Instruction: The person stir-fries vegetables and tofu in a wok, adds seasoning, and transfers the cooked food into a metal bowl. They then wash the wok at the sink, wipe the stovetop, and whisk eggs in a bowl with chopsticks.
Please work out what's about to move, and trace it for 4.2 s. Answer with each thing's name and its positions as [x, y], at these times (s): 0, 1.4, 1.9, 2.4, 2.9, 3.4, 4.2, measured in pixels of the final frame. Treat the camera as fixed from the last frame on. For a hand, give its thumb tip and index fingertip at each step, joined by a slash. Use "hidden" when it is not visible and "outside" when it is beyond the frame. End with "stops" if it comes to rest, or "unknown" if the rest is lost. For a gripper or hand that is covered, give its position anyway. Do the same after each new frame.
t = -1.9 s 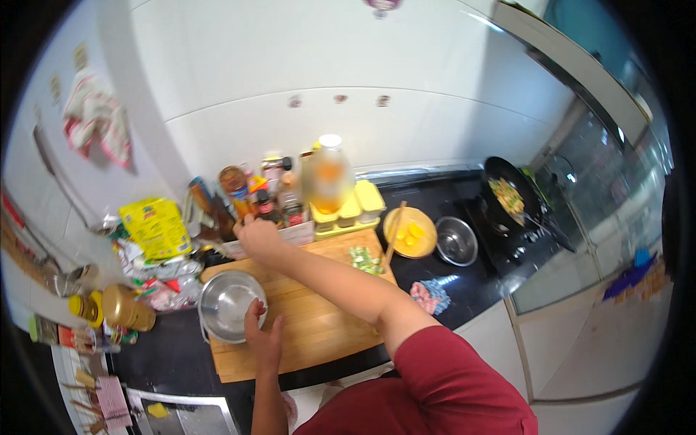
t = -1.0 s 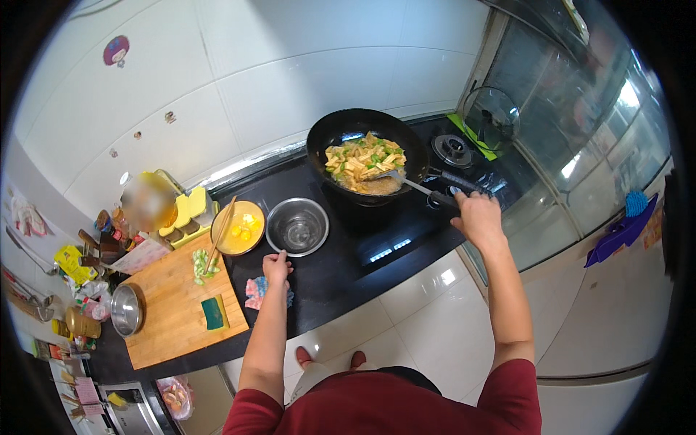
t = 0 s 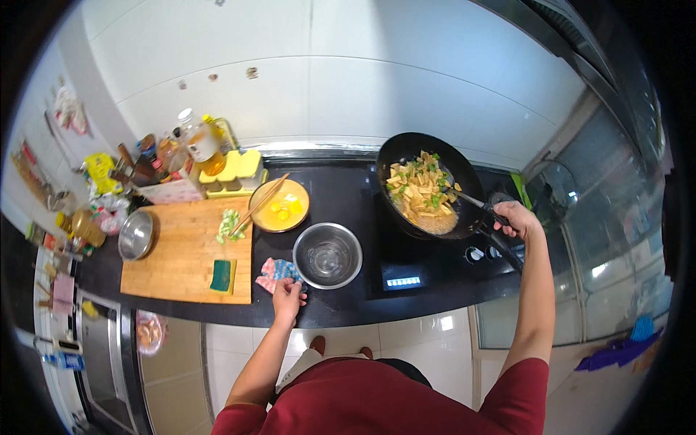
metal spatula with black handle: [471, 200] [446, 167] [477, 201] [475, 192] [452, 179] [448, 186] [458, 209]
left hand: [299, 282]/[295, 281] [322, 305]/[318, 302] [328, 301]/[325, 297] [314, 302]/[310, 298] [307, 298]/[304, 295] [311, 299]/[308, 295] [468, 274]/[462, 271]
right hand: [498, 209]/[494, 216] [474, 184]/[472, 183] [528, 227]/[520, 211] [515, 212]/[513, 207] [493, 197]/[491, 193] [463, 200]/[461, 187] [503, 231]/[499, 218]

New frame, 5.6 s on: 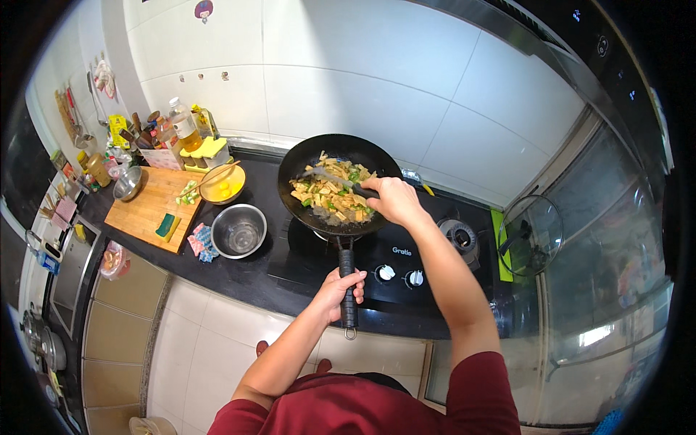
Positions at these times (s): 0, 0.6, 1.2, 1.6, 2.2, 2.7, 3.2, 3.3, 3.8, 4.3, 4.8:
black wok: [339, 186] [343, 188] [269, 191] [152, 201] [92, 200] [87, 198] [96, 191] [98, 189] [102, 184] stops
metal spatula with black handle: [340, 182] [396, 187] [276, 177] [144, 197] [103, 156] [130, 185] [126, 188] [127, 179] [117, 169] [117, 169] [108, 170]
left hand: [364, 272]/[356, 274] [354, 278]/[348, 274] [261, 312]/[261, 300] [148, 310]/[150, 299] [93, 262]/[95, 258] [91, 247]/[91, 244] [95, 242]/[94, 239] [98, 242]/[97, 239] [106, 237]/[103, 234] [113, 232]/[110, 231] [118, 229]/[115, 230]
right hand: [374, 202]/[368, 187] [417, 208]/[417, 202] [321, 205]/[319, 190] [173, 224]/[175, 205] [116, 177]/[119, 168] [140, 189]/[142, 187] [134, 193]/[139, 189] [134, 188]/[139, 184] [126, 178]/[126, 172] [130, 172]/[127, 169] [127, 169]/[122, 170]

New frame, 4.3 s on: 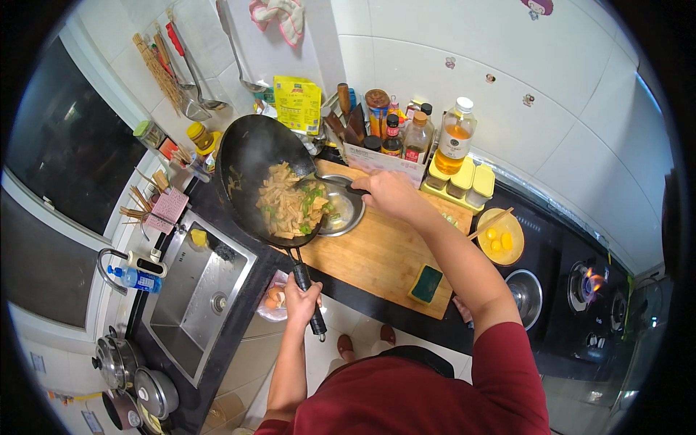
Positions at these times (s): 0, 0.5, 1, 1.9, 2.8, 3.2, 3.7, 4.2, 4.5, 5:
metal spatula with black handle: [332, 184] [334, 194] [344, 207] [341, 193] [348, 200] [320, 167] [330, 179] [313, 176] [280, 148] [305, 189]
right hand: [370, 198]/[358, 187] [395, 207]/[378, 202] [394, 212]/[379, 209] [395, 202]/[378, 196] [392, 220]/[379, 208] [341, 198]/[339, 181] [375, 197]/[355, 180] [359, 197]/[345, 178] [330, 188]/[319, 171] [369, 208]/[348, 191]

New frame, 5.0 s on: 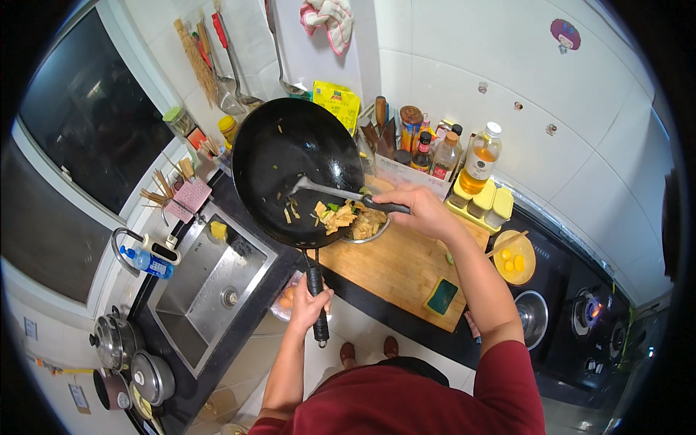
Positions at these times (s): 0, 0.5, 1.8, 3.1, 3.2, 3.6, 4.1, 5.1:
black wok: [298, 174] [297, 168] [294, 169] [304, 163] [305, 158] [285, 168] [249, 189] [230, 195]
metal spatula with black handle: [339, 194] [356, 191] [378, 184] [391, 194] [385, 192] [395, 211] [382, 228] [378, 230]
left hand: [330, 292]/[320, 282] [324, 281]/[315, 277] [325, 281]/[315, 275] [324, 271]/[315, 268] [325, 271]/[316, 267] [317, 277]/[309, 273] [303, 293]/[295, 286] [268, 294]/[261, 283]
right hand: [398, 217]/[380, 199] [407, 206]/[389, 192] [410, 207]/[397, 189] [440, 217]/[426, 202] [429, 216]/[416, 201] [439, 249]/[432, 232] [427, 259]/[423, 249] [363, 183]/[359, 187]

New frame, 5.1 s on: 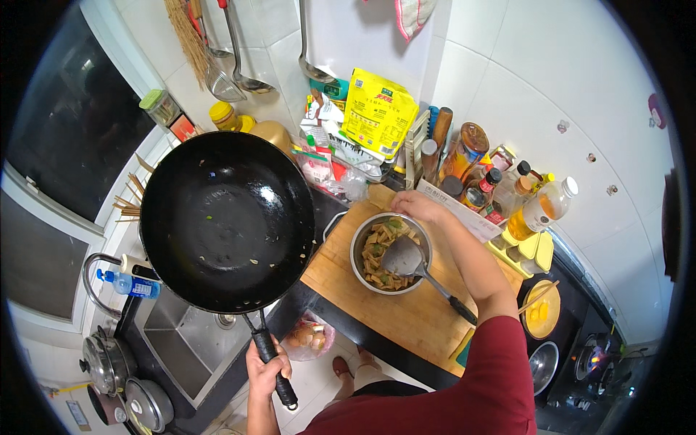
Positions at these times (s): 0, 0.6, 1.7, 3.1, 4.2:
black wok: [227, 222] [222, 221] [201, 303] [177, 339] [182, 334]
yellow dish sponge: [210, 246] [210, 246] [210, 246] [210, 246] [181, 242]
left hand: [284, 358]/[275, 343] [281, 350]/[271, 335] [259, 401]/[254, 387] [222, 407]/[221, 398] [225, 404]/[225, 395]
right hand: [398, 205]/[392, 209] [399, 205]/[396, 201] [302, 266]/[299, 251] [194, 251]/[184, 250] [192, 240]/[191, 234]

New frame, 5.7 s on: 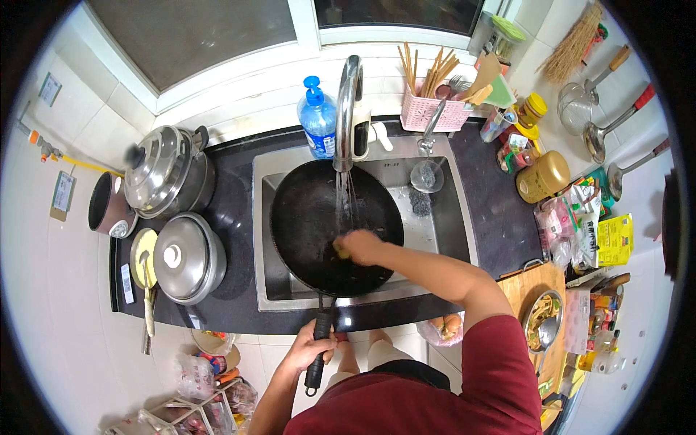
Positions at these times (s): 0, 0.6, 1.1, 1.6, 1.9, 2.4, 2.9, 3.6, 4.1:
black wok: [336, 228] [316, 224] [304, 227] [333, 228] [342, 231] [332, 225] [333, 225] [329, 225] [304, 221]
yellow dish sponge: [341, 248] [325, 270] [370, 174] [374, 171] [346, 204] [347, 243] [324, 273] [350, 232] [325, 226]
left hand: [335, 343]/[332, 330] [328, 340]/[319, 331] [321, 343]/[312, 332] [335, 337]/[332, 327] [341, 340]/[338, 328] [335, 340]/[330, 328] [338, 340]/[330, 328] [337, 343]/[329, 331] [319, 338]/[310, 328]
right hand: [350, 244]/[344, 237] [334, 272]/[326, 271] [374, 182]/[377, 168] [376, 180]/[376, 174] [345, 206]/[348, 201] [358, 239]/[353, 232] [335, 278]/[326, 269] [360, 236]/[356, 227] [324, 230]/[318, 217]

